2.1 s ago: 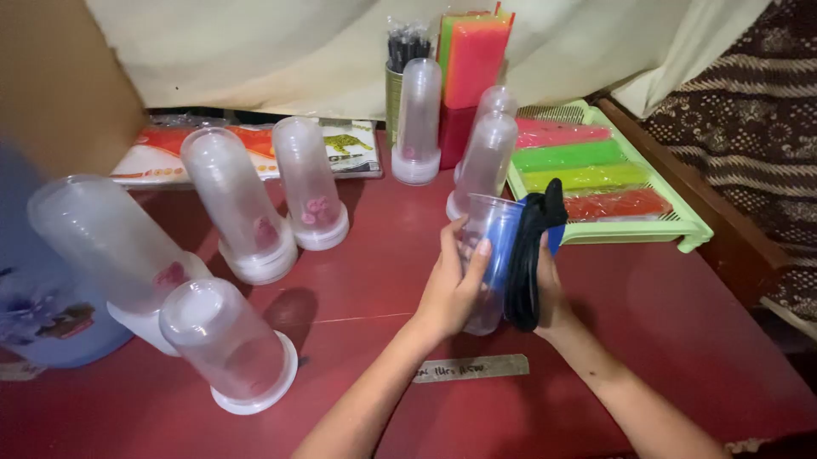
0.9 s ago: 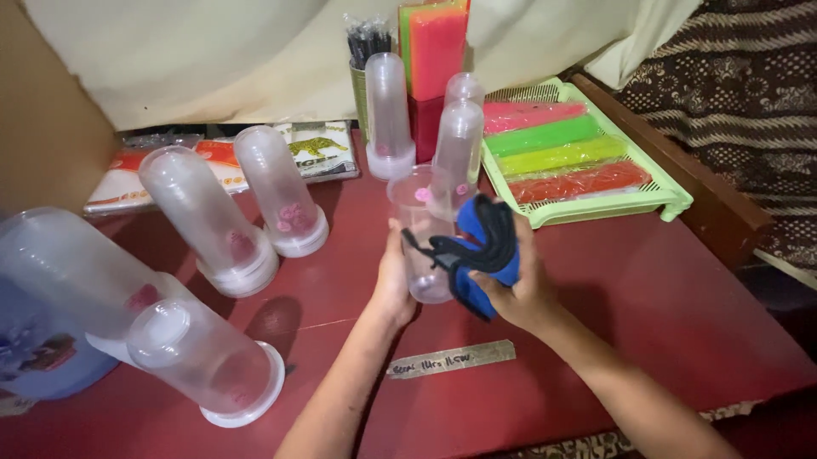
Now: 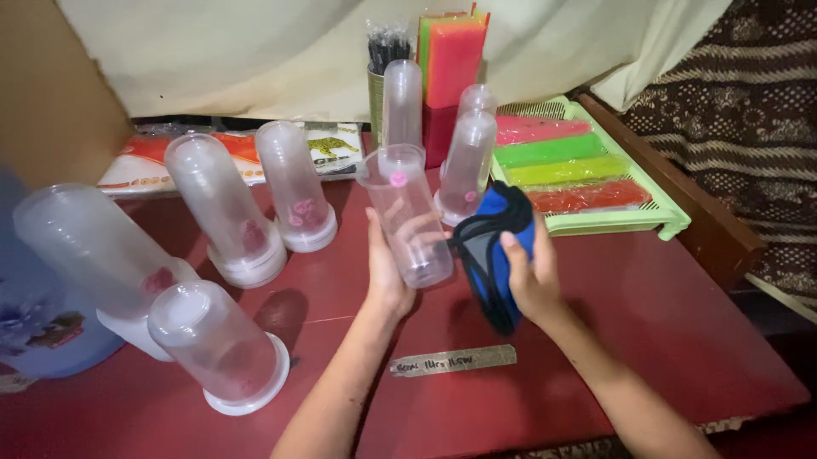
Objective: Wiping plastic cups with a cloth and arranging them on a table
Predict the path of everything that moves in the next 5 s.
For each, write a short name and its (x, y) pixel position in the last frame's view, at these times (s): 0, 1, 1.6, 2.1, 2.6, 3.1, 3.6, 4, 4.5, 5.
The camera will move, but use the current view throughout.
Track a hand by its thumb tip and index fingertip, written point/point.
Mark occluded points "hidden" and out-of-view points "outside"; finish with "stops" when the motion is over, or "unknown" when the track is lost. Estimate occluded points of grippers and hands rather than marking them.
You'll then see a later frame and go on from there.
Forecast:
blue cloth with black trim: (493, 252) (525, 232) (533, 237) (507, 265) (463, 293) (466, 292) (471, 298) stops
clear plastic cup with pink sticker: (408, 217) (452, 237) (416, 218) (395, 210) (394, 209) (400, 209) (422, 218) (426, 207) (433, 202) (437, 204)
left hand: (367, 210)/(404, 199) (434, 216)/(427, 196) (381, 202)/(391, 195) (362, 199)/(367, 192) (356, 200)/(362, 189) (362, 198)/(369, 187) (394, 202)/(386, 192) (418, 209)/(413, 196) (447, 215)/(433, 210) (444, 217)/(435, 206)
right hand: (507, 236)/(522, 206) (533, 215)/(567, 191) (596, 206)/(564, 185) (543, 227)/(515, 225) (439, 302)/(434, 266) (433, 311)/(424, 277) (450, 258)/(440, 234) (457, 254)/(467, 219) (468, 247)/(491, 201) (494, 223)/(495, 206)

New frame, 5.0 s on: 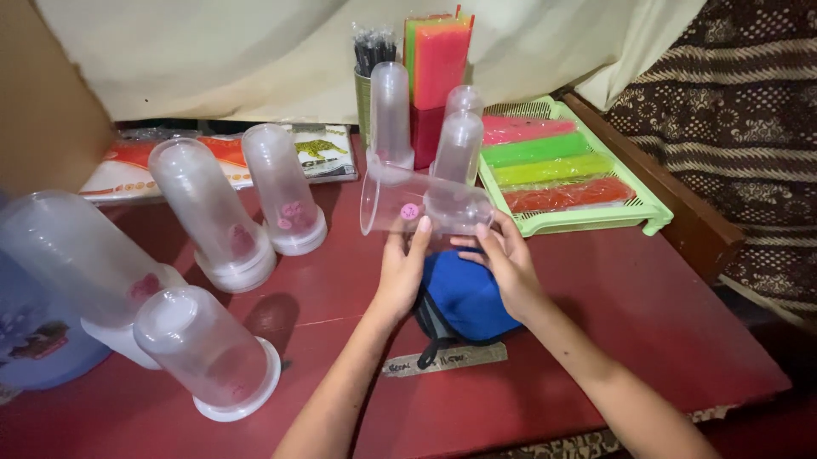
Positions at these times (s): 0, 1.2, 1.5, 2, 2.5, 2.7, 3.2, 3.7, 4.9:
clear plastic cup with pink sticker: (424, 207) (169, 317) (185, 333) (203, 343) (204, 346) (203, 348) (205, 348) (205, 350) (182, 348)
left hand: (430, 220)/(422, 209) (469, 263)/(454, 239) stops
right hand: (480, 225)/(481, 207) (97, 331)/(87, 235) (132, 352)/(121, 269) (161, 358)/(153, 286) (167, 362)/(154, 290) (168, 363)/(155, 291) (171, 365)/(158, 292) (171, 367)/(161, 294) (161, 361)/(122, 295)

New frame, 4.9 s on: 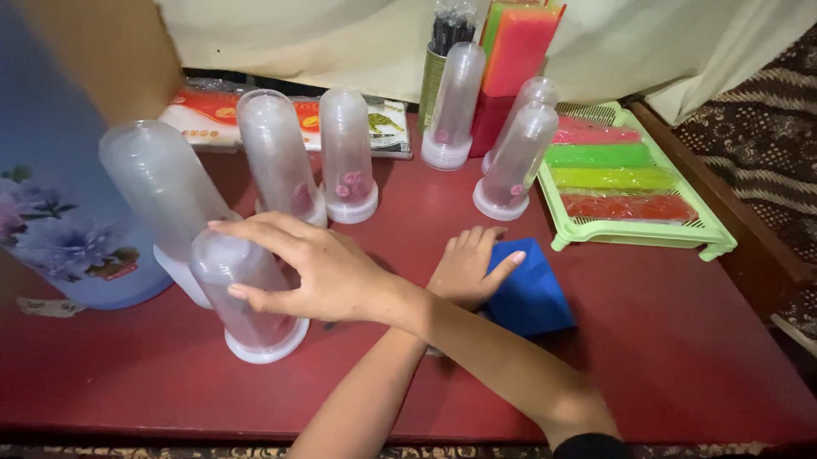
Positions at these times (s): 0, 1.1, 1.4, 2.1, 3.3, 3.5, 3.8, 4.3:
clear plastic cup with pink sticker: hidden hidden hidden hidden outside outside outside (799, 81)
short stack of clear plastic cups: (516, 162) (516, 163) (490, 170) (487, 179) (466, 167) (485, 176) (480, 184) (503, 170)
left hand: (518, 255)/(505, 233) (486, 235)/(469, 215) (461, 199)/(422, 180) (445, 197)/(443, 202) (473, 216)/(423, 201) (488, 230)/(439, 205) (488, 242)/(443, 214) (505, 224)/(473, 189)
right hand: (241, 295)/(216, 227) (507, 138)/(554, 122) (546, 107)/(540, 132) (535, 115)/(533, 127) outside outside outside outside

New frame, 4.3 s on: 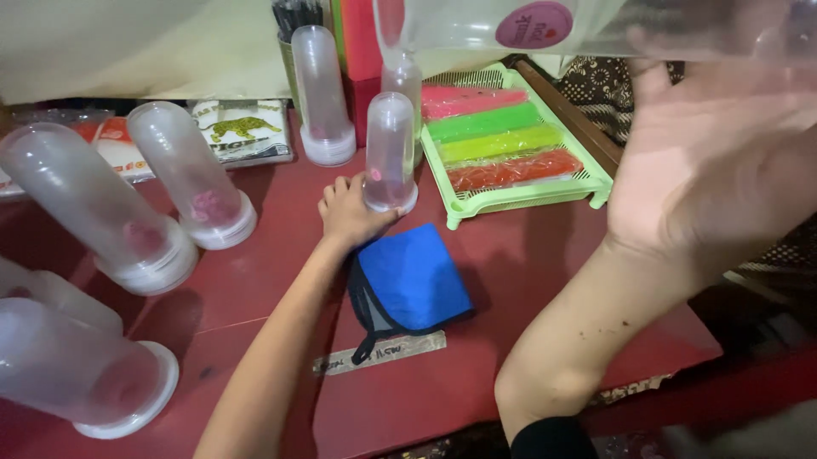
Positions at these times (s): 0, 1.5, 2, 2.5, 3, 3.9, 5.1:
blue cloth with black trim: (408, 280) (408, 280) (408, 280) (415, 278) (419, 284) (395, 259) (402, 237)
clear plastic cup with pink sticker: (562, 26) (288, 172) (297, 198) (331, 214) (350, 223) (379, 220) (392, 211)
short stack of clear plastic cups: (389, 156) (377, 143) stops
left hand: (405, 210)/(369, 179) (240, 182)/(290, 148) (260, 183)/(296, 188) (315, 191)/(343, 198) (342, 203)/(350, 197) (387, 230)/(382, 203) (370, 206)/(390, 197)
right hand: (799, 138)/outside (320, 212)/(359, 230) (390, 251)/(392, 212) (391, 240)/(404, 233) (472, 206)/(449, 224) (413, 210)/(416, 211) (437, 210)/(443, 161)

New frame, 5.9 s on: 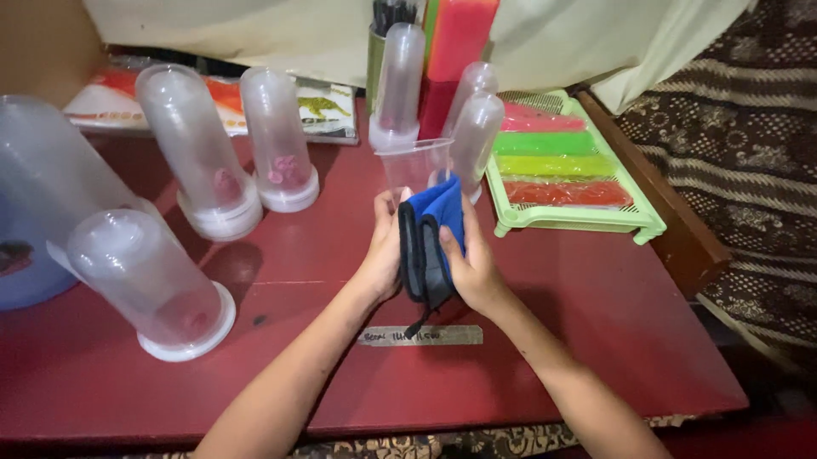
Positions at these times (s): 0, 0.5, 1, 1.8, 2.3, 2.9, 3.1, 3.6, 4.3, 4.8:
blue cloth with black trim: (431, 245) (430, 245) (435, 246) (462, 230) stops
clear plastic cup with pink sticker: (416, 191) (413, 193) (414, 196) (439, 217) (434, 222) (432, 221) (431, 222) (427, 223) (429, 219) (432, 217)
left hand: (402, 194)/(404, 195) (409, 191)/(421, 192) (391, 189)/(421, 176) (444, 210)/(449, 205) (416, 205)/(433, 203) (438, 218)/(420, 196) (438, 220)/(416, 198) (436, 212)/(419, 194) (444, 222)/(418, 198) (432, 213)/(408, 194)
right hand: (441, 226)/(455, 188) (440, 235)/(449, 196) (455, 225)/(464, 195) (475, 210)/(481, 180) (484, 210)/(490, 184) (480, 213)/(489, 188) (474, 213)/(482, 186) (473, 213)/(483, 185) (480, 209)/(492, 186) (479, 208)/(491, 181)

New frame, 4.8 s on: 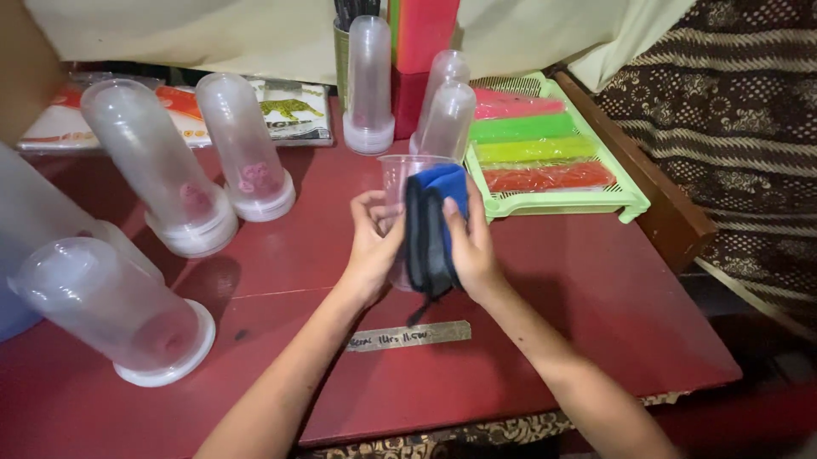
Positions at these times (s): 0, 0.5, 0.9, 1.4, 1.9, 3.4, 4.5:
blue cloth with black trim: (434, 229) (435, 228) (446, 226) (448, 228) (444, 226) (391, 262) (512, 185)
clear plastic cup with pink sticker: (408, 214) (409, 214) (419, 219) (421, 218) (417, 218) (388, 193) (416, 213)
left hand: (407, 211)/(383, 193) (402, 204)/(387, 187) (412, 203)/(398, 182) (421, 207)/(401, 178) (417, 209)/(391, 180) (392, 199)/(410, 206) (437, 223)/(399, 169)
right hand: (454, 202)/(465, 173) (453, 200)/(466, 169) (469, 193)/(478, 170) (473, 198)/(477, 172) (464, 201)/(474, 174) (375, 302)/(374, 229) (524, 176)/(540, 157)

